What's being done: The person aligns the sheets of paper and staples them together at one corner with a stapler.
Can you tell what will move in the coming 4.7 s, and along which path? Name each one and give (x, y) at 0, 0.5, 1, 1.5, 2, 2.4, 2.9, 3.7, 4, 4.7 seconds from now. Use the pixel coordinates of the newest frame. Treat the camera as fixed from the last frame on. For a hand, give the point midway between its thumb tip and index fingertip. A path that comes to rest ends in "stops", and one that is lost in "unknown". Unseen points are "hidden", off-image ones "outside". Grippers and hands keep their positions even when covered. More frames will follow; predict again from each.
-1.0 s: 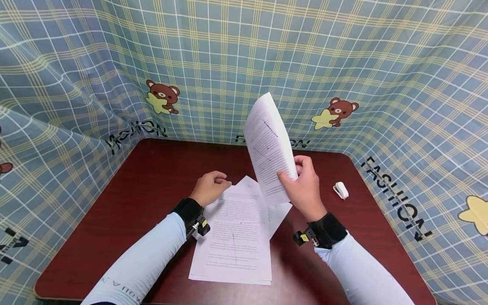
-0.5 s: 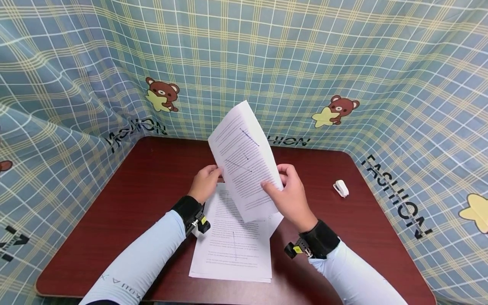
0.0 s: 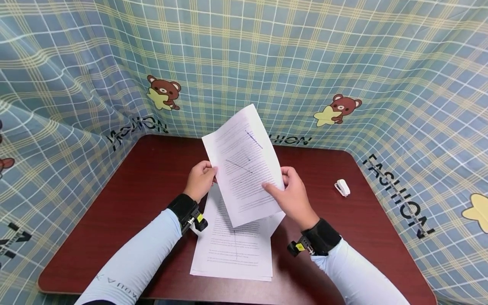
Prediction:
printed sheet with diagonal pen marks: (243, 167) (243, 180) (240, 199) (237, 215) (236, 222) (235, 223) (236, 225) stops
printed sheet with two vertical pen marks: (275, 221) (275, 221) (275, 221) (275, 221) (275, 221) (275, 221) (275, 221) (275, 221) (275, 221) (270, 203)
left hand: (217, 167) (214, 171) (212, 182) (211, 197) (208, 203) (208, 206) (208, 207) (235, 210) stops
right hand: (269, 179) (275, 176) (272, 191) (270, 210) (268, 217) (270, 219) (270, 219) (270, 220) (273, 210) (277, 205)

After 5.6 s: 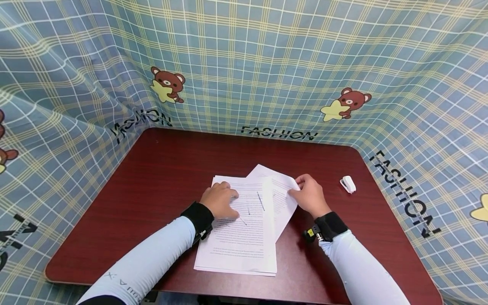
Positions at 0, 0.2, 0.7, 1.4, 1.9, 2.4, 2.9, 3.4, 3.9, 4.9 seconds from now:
printed sheet with two vertical pen marks: (281, 203) (283, 203) (287, 206) (306, 190) (316, 180) (325, 172) (296, 180) (265, 191) (259, 189) (240, 214)
left hand: (238, 207) (238, 207) (238, 206) (238, 206) (238, 206) (238, 206) (244, 175) (240, 173) (232, 173) (213, 202)
right hand: (295, 187) (303, 186) (323, 186) (347, 169) (363, 154) (377, 139) (340, 142) (305, 150) (289, 167) (269, 203)

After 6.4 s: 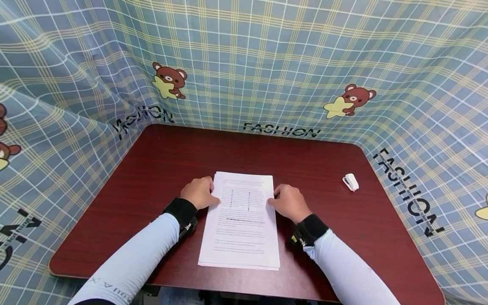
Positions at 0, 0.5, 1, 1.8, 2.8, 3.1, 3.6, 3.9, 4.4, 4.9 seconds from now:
stack of printed papers: (242, 218) (239, 218) (235, 223) (235, 225) (236, 205) (242, 192) (257, 167) (259, 160) stops
left hand: (215, 196) (216, 197) (214, 200) (214, 200) (215, 173) (227, 173) (229, 153) (229, 153) (230, 155) (231, 158)
right hand: (272, 197) (262, 182) (263, 185) (267, 196) (272, 166) (279, 157) (284, 156) (281, 160) (278, 163) (279, 166)

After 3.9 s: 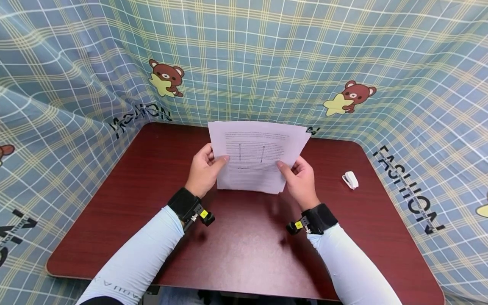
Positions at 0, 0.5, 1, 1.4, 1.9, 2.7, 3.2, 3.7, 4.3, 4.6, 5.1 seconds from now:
stack of printed papers: (255, 158) (253, 161) (255, 162) (256, 157) (255, 157) (253, 163) (252, 175) (259, 165) stops
left hand: (228, 151) (228, 154) (229, 156) (232, 157) (231, 157) (229, 168) (230, 175) (233, 168) (233, 171) stops
right hand: (280, 158) (277, 162) (278, 164) (277, 162) (277, 163) (283, 168) (284, 171) (291, 165) (286, 167) (285, 170) (286, 173)

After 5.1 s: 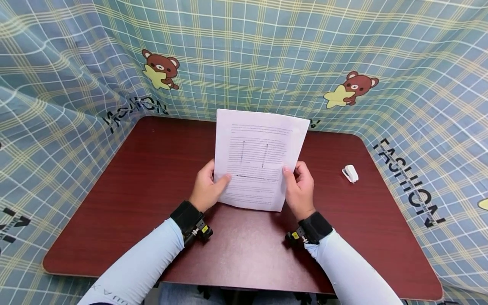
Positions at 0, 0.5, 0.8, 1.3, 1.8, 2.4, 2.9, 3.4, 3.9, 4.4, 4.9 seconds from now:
stack of printed papers: (256, 161) (250, 186) (250, 197) (249, 210) (248, 215) stops
small white stapler: (350, 174) (350, 174) (350, 174) (350, 174) (350, 174) (350, 174) (349, 170) (330, 173) (308, 179) (300, 186) (301, 185)
left hand: (229, 169) (228, 182) (221, 189) (234, 196) (255, 204) (255, 205) (255, 205) (255, 207) (254, 203) (252, 193) (260, 182)
right hand: (286, 167) (277, 182) (276, 191) (276, 199) (278, 204) (309, 178) (349, 177) (332, 178) (311, 183) (303, 191) (303, 191)

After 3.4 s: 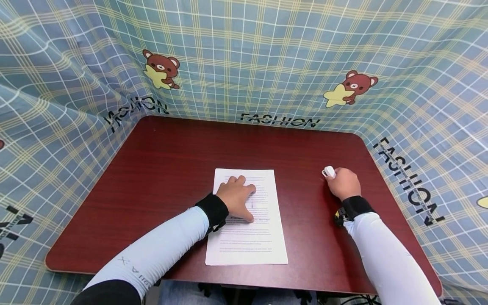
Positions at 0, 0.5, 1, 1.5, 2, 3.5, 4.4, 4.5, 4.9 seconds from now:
small white stapler: (329, 172) (308, 178) (299, 184) (300, 184) (300, 184) (284, 185) stops
left hand: (255, 206) (254, 202) (252, 192) (260, 181) (261, 183) (262, 180) (264, 175) stops
right hand: (332, 177) (311, 182) (303, 189) (302, 189) (302, 189) (285, 188) stops

